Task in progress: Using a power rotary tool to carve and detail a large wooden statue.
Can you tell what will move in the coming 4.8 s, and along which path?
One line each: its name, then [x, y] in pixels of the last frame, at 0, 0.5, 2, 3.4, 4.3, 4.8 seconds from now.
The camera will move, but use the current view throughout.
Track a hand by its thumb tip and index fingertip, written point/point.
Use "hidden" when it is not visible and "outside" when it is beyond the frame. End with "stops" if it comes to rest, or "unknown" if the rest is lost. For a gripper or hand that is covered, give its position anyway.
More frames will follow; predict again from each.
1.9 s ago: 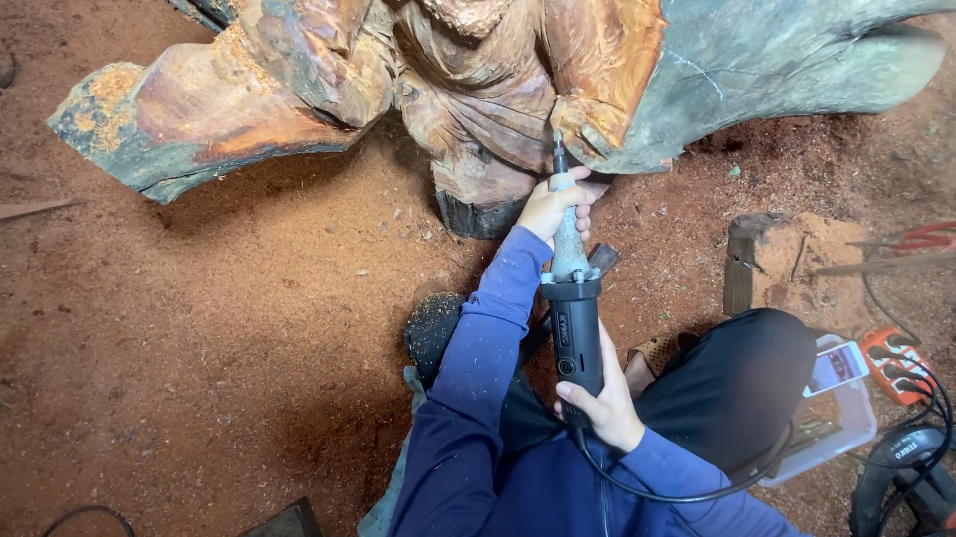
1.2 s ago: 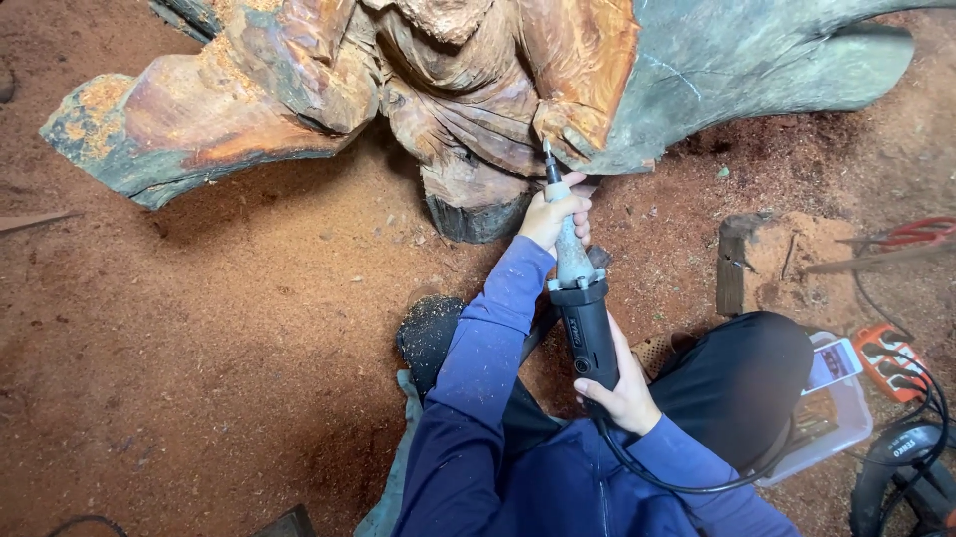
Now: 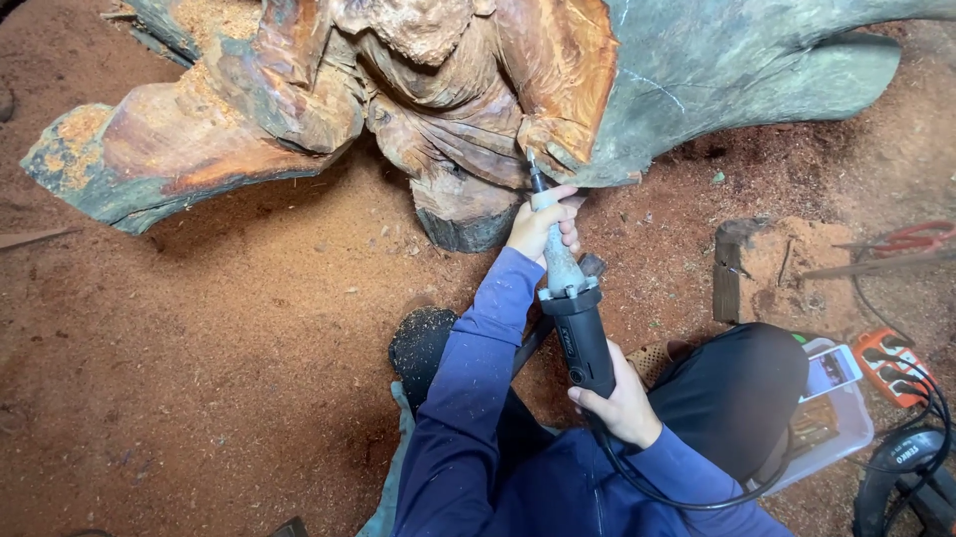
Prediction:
black and grey rotary grinder: [571, 306] [573, 305] [592, 286] [601, 290] [598, 286] [604, 319]
left hand: [565, 212]/[574, 186] [566, 215]/[573, 185] [573, 204]/[573, 176] [583, 205]/[580, 185] [579, 202]/[579, 190] [601, 229]/[609, 213]
right hand: [577, 394]/[585, 336] [583, 393]/[589, 333] [618, 373]/[608, 318] [620, 371]/[618, 327] [620, 368]/[615, 321] [614, 408]/[611, 348]

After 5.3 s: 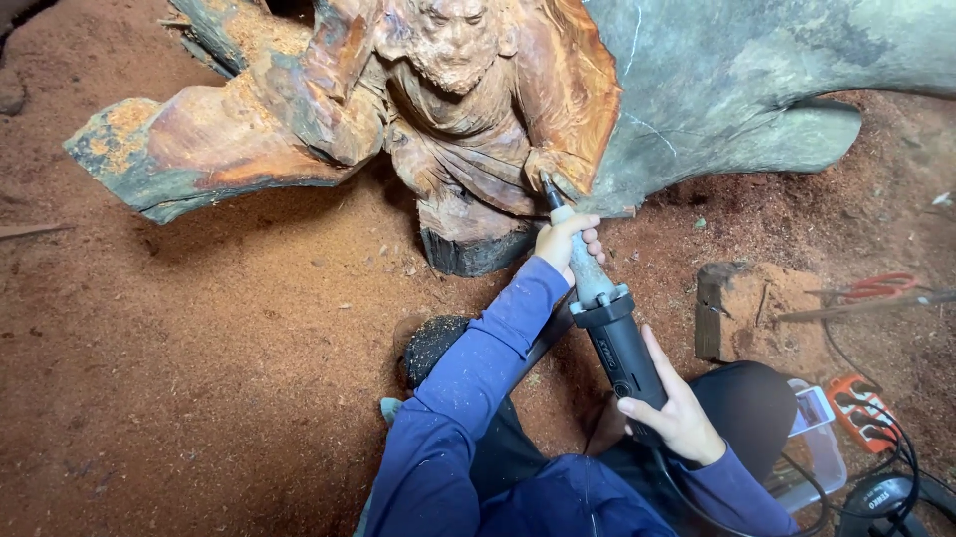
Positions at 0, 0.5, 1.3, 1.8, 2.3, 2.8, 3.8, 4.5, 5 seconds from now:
black and grey rotary grinder: [605, 313] [607, 315] [606, 307] [602, 309] [588, 318] [589, 319] [591, 322] [592, 329] [583, 321]
left hand: [590, 219]/[588, 218] [593, 221]/[598, 220] [590, 210]/[587, 212] [582, 213]/[582, 209] [578, 210]/[578, 208] [585, 214]/[592, 203] [585, 219]/[592, 207] [582, 237]/[582, 231] [575, 230]/[577, 225]
right hand: [624, 409]/[644, 329] [625, 410]/[642, 327] [634, 418]/[650, 330] [634, 423]/[648, 326] [615, 430]/[631, 341] [612, 432]/[632, 344] [618, 430]/[635, 345] [613, 431]/[627, 351] [603, 425]/[621, 345]

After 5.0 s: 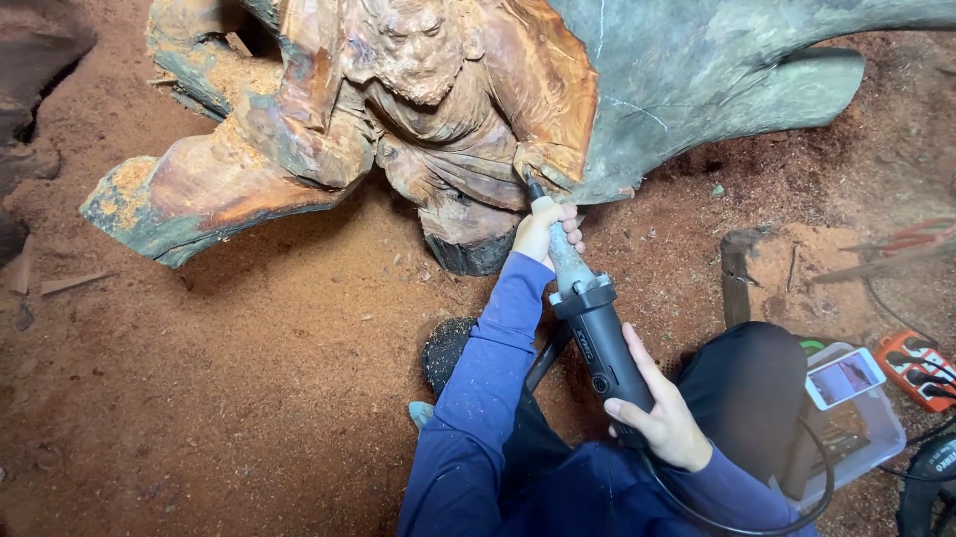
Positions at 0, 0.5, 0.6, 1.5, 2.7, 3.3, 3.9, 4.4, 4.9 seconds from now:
black and grey rotary grinder: [584, 304] [594, 304] [597, 305] [604, 297] [564, 318] [567, 353] [649, 345] [609, 340] [599, 315]
left hand: [568, 211]/[570, 205] [571, 214]/[571, 207] [572, 213]/[573, 206] [571, 214]/[567, 217] [545, 224]/[557, 214] [578, 268]/[578, 254] [514, 353]/[514, 330] [588, 334]/[616, 285] [577, 239]/[584, 212]
right hand: [611, 410]/[625, 325] [632, 406]/[636, 322] [637, 403]/[639, 322] [652, 381]/[643, 308] [586, 426]/[601, 343] [563, 415]/[557, 396] [633, 416]/[614, 392] [607, 407]/[601, 403] [635, 401]/[637, 340]

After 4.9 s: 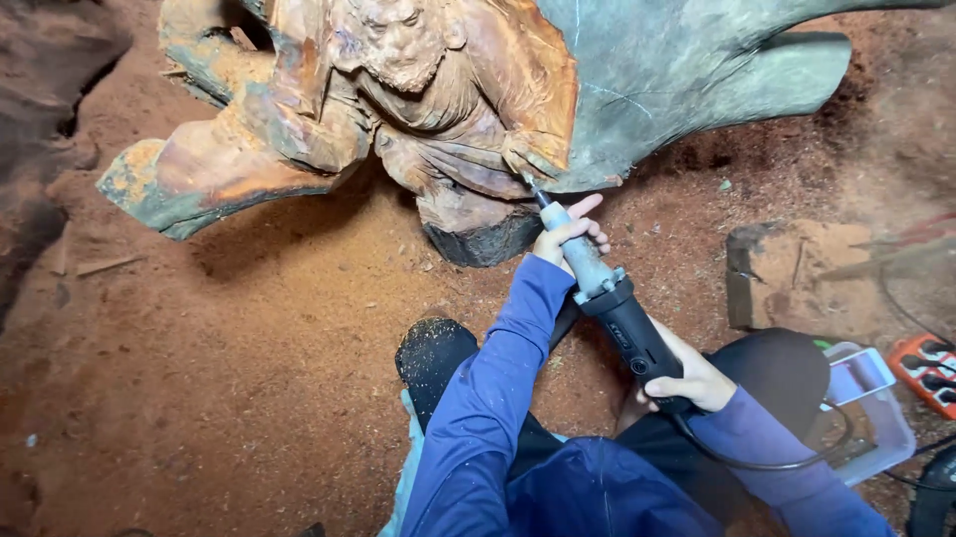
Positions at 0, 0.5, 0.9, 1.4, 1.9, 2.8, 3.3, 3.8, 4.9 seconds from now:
black and grey rotary grinder: [608, 297] [613, 282] [617, 281] [577, 304] [577, 311] [630, 281] stops
left hand: [585, 222]/[593, 195] [575, 210]/[583, 190] [579, 210]/[581, 188] [565, 218]/[554, 202] [581, 235]/[563, 209] [575, 219]/[572, 222] [586, 218]/[579, 229] [589, 219]/[585, 226] [589, 215]/[585, 221]
right hand: [645, 381]/[647, 321] [645, 365]/[647, 285] [653, 364]/[652, 283] [589, 374]/[596, 330] [586, 371]/[587, 359] [686, 363]/[689, 293] [671, 364]/[678, 302] [671, 364]/[681, 304] [659, 361]/[673, 304]

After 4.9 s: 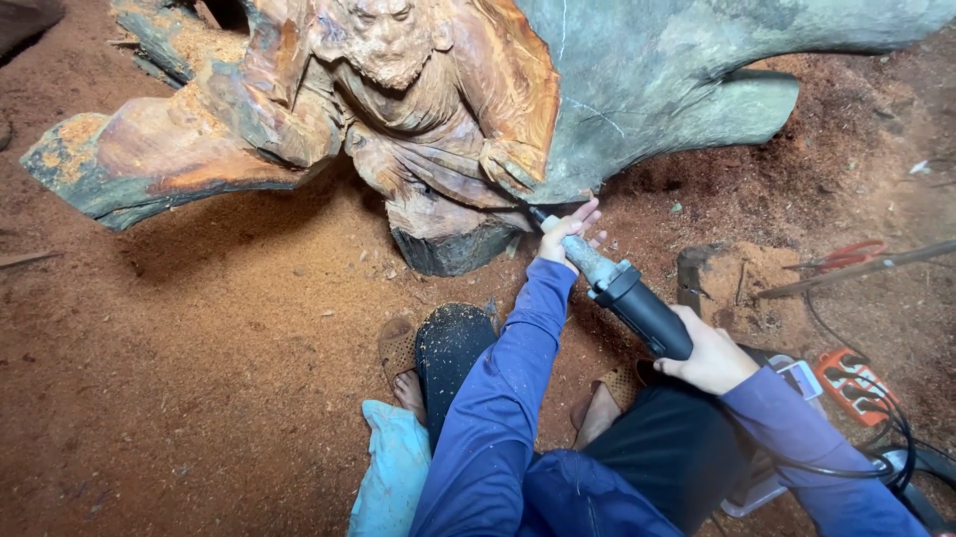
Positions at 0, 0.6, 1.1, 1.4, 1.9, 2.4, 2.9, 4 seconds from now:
black and grey rotary grinder: [618, 288] [602, 295] [606, 292] [611, 293] [626, 289] [630, 287] [639, 286] [604, 309]
left hand: [579, 224]/[575, 230] [563, 228]/[560, 231] [573, 225]/[578, 216] [576, 223]/[582, 215] [580, 224]/[590, 199] [581, 226]/[585, 198] [588, 223]/[591, 197] [575, 230]/[577, 223]
right hand: [647, 366]/[658, 312] [628, 375]/[638, 316] [630, 375]/[642, 316] [633, 375]/[645, 316] [663, 372]/[670, 310] [684, 372]/[682, 306] [691, 374]/[685, 307] [834, 511]/[751, 509]

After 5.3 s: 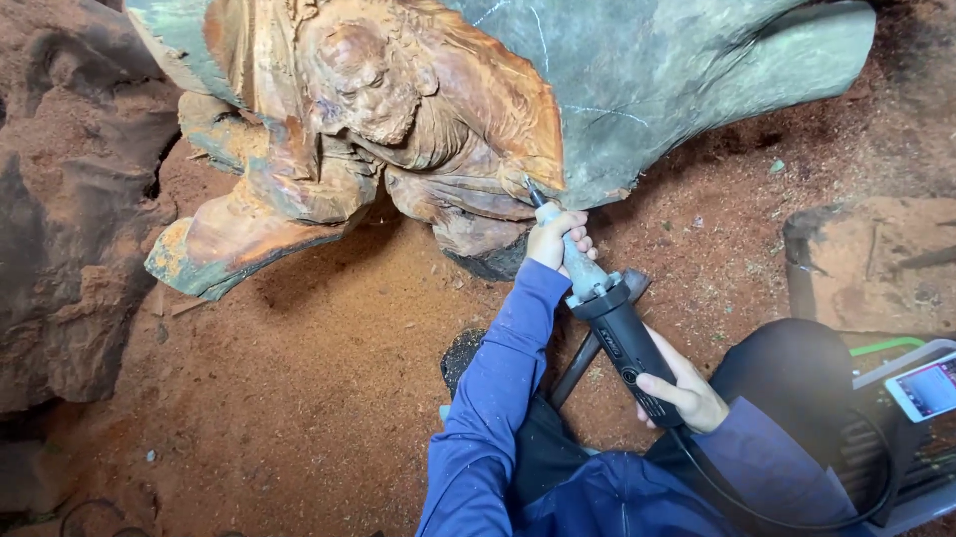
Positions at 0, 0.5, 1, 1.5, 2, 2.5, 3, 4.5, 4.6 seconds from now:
left hand: [582, 219]/[581, 215] [575, 222]/[583, 217] [564, 221]/[578, 215] [570, 218]/[573, 216] [571, 219]/[570, 218] [563, 218]/[564, 218] [563, 216]/[552, 225] [552, 222]/[552, 227] [550, 223]/[559, 226]

